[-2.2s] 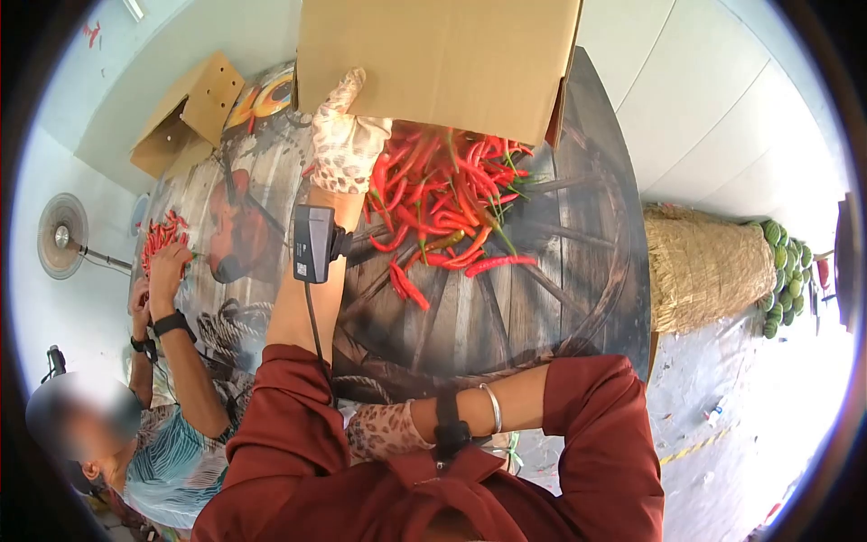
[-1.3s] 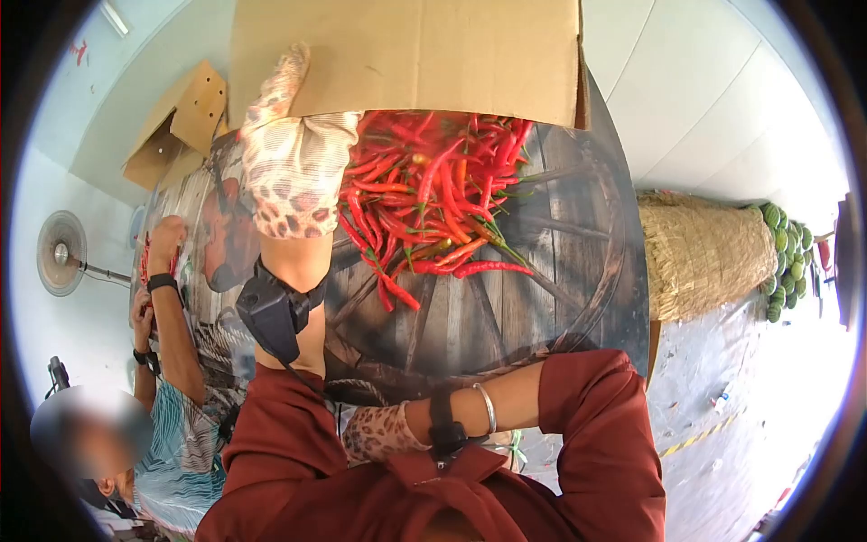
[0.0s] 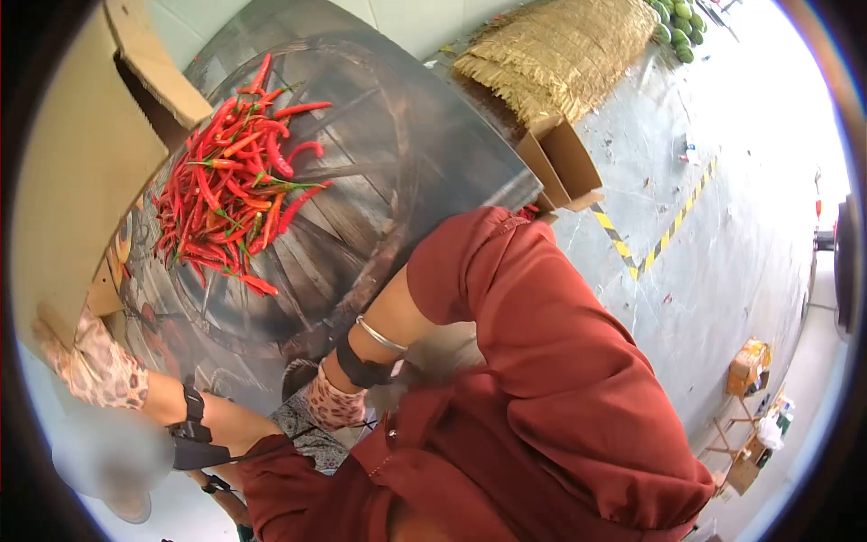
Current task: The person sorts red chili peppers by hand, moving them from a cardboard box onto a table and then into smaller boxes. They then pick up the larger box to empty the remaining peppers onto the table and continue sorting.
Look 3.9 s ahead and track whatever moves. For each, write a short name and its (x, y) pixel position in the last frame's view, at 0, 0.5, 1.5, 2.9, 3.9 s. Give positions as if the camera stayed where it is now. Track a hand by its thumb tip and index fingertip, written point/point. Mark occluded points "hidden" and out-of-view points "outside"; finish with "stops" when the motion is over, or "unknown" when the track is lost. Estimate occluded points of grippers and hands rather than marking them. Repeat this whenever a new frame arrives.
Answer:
large cardboard box: (88, 163) (181, 183) (589, 157) (437, 85) (435, 111)
left hand: (70, 297)/(48, 312) (147, 358)/(106, 351) (582, 315)/(623, 275) (435, 287)/(413, 225) (437, 281)/(414, 223)
right hand: (328, 420)/(323, 410) (520, 322)/(510, 293) (624, 261)/(636, 246) (471, 130)/(471, 111) (473, 162)/(471, 158)

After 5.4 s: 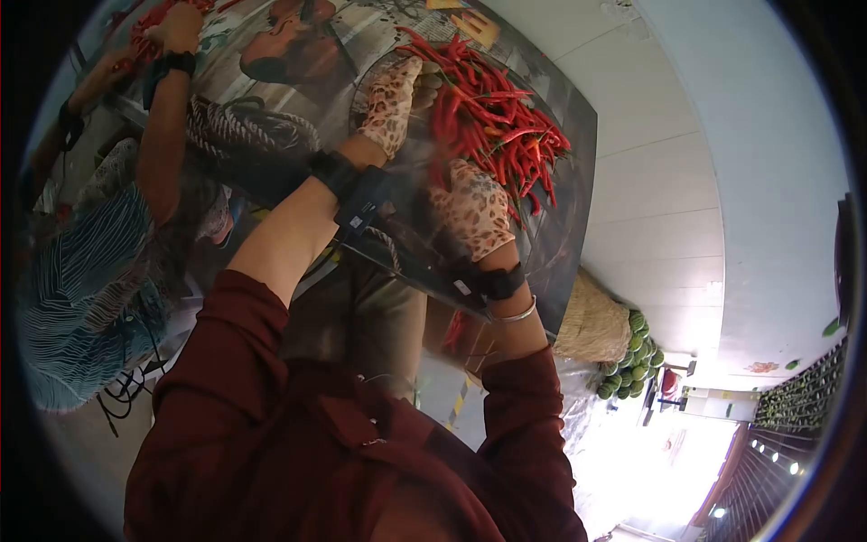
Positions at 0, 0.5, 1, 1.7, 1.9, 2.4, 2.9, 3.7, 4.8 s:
handful of red chili peppers: hidden (517, 215) (498, 196) (509, 188) (490, 177) (512, 217) (506, 189) (501, 202) (508, 357)
left hand: (412, 63)/(432, 68) (425, 73)/(439, 75) (431, 76)/(446, 77) (435, 80)/(448, 81) (434, 82)/(446, 80) (435, 82)/(447, 81) (433, 84)/(445, 77) (432, 95)/(449, 85) (441, 89)/(447, 82)
right hand: (451, 181)/(453, 165) (511, 216)/(517, 202) (501, 212)/(511, 185) (502, 200)/(512, 178) (482, 188)/(491, 163) (500, 221)/(515, 207) (496, 195)/(519, 176) (500, 214)/(516, 190) (505, 357)/(508, 358)

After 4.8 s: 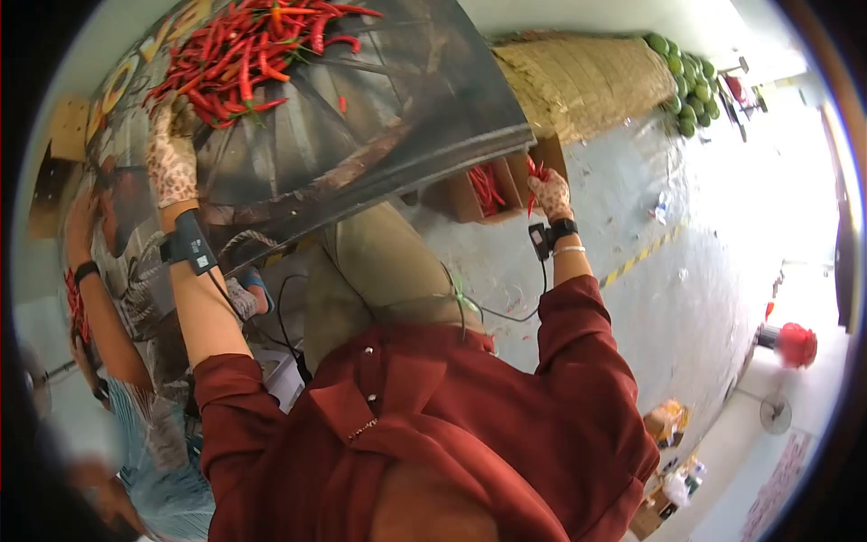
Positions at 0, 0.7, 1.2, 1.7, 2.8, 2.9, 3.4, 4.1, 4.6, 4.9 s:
handful of red chili peppers: hidden hidden (310, 38) (367, 16) (332, 17) (344, 24) (391, 41) (355, 66) (378, 52) (373, 51)
right hand: (531, 179)/(539, 176) (500, 48)/(495, 45) (325, 44)/(309, 21) (361, 15)/(370, 3) (326, 25)/(333, 7) (337, 28)/(343, 10) (391, 46)/(397, 40) (357, 65)/(349, 49) (374, 54)/(382, 29) (371, 56)/(372, 36)

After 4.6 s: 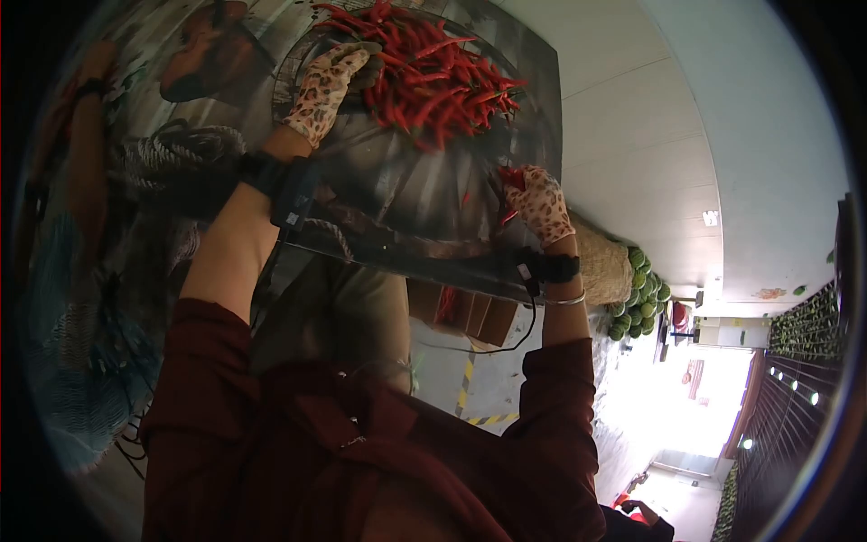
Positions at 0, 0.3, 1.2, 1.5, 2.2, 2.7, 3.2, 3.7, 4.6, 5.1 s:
handful of red chili peppers: (511, 183) (510, 181) (478, 123) (484, 123) (476, 148) (487, 151) (504, 164) (551, 207) (492, 320) hidden
left hand: (361, 54)/(375, 51) (355, 54)/(375, 51) (361, 55)/(376, 48) (362, 58)/(376, 52) (360, 59)/(374, 49) (358, 68)/(373, 54) (353, 60)/(370, 52) (349, 67)/(369, 51) (363, 50)/(368, 45) (367, 60)/(378, 54)
right hand: (510, 184)/(524, 170) (509, 184)/(516, 168) (473, 115)/(487, 86) (486, 119)/(496, 101) (462, 139)/(498, 107) (478, 139)/(493, 109) (502, 151)/(517, 132) (552, 203)/(552, 193) (497, 306)/(507, 305) (499, 304)/(504, 297)

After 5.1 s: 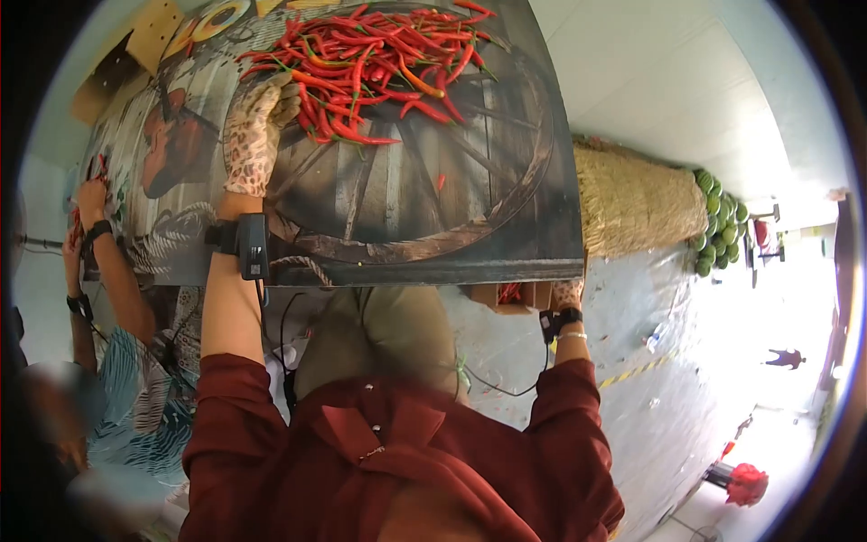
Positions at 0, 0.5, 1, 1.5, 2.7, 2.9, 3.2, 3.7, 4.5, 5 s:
orange-red chili pepper: hidden hidden hidden (466, 24) (259, 340) (242, 346) (258, 358) (274, 354) stops
small bunch of red chili peppers: hidden hidden hidden hidden hidden hidden hidden (264, 45) (262, 66) (218, 100)
left hand: (273, 93)/(286, 80) (268, 90)/(283, 77) (270, 90)/(284, 77) (281, 91)/(295, 80) (272, 89)/(285, 77) (270, 89)/(284, 78) (277, 90)/(290, 78) (261, 83)/(261, 67) (263, 84)/(261, 63) (236, 112)/(229, 96)
right hand: (555, 273)/(559, 263) (623, 139)/(612, 134) (469, 0)/outside (461, 29)/(469, 21) (270, 368)/(257, 350) (252, 364)/(237, 343) (272, 366)/(256, 352) (289, 357)/(279, 349) (293, 351)/(274, 347) (286, 350)/(276, 348)

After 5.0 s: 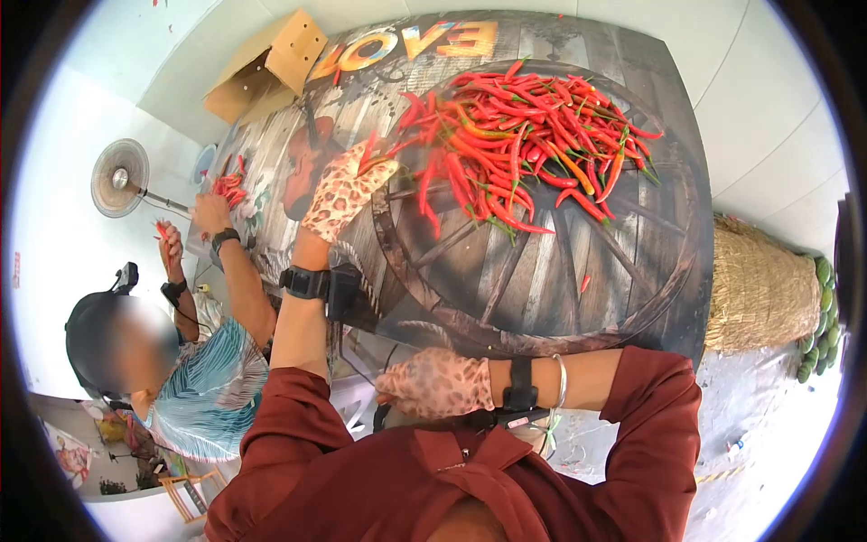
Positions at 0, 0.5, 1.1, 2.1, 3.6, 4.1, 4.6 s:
small bunch of red chili peppers: (368, 153) (332, 148) (411, 95) (420, 97) (380, 136) (422, 156) (381, 149)
left hand: (387, 168)/(380, 146) (349, 152)/(345, 141) (434, 98)/(403, 91) (435, 112)/(407, 94) (399, 132)/(394, 121) (446, 176)/(423, 128) (389, 160)/(390, 151)

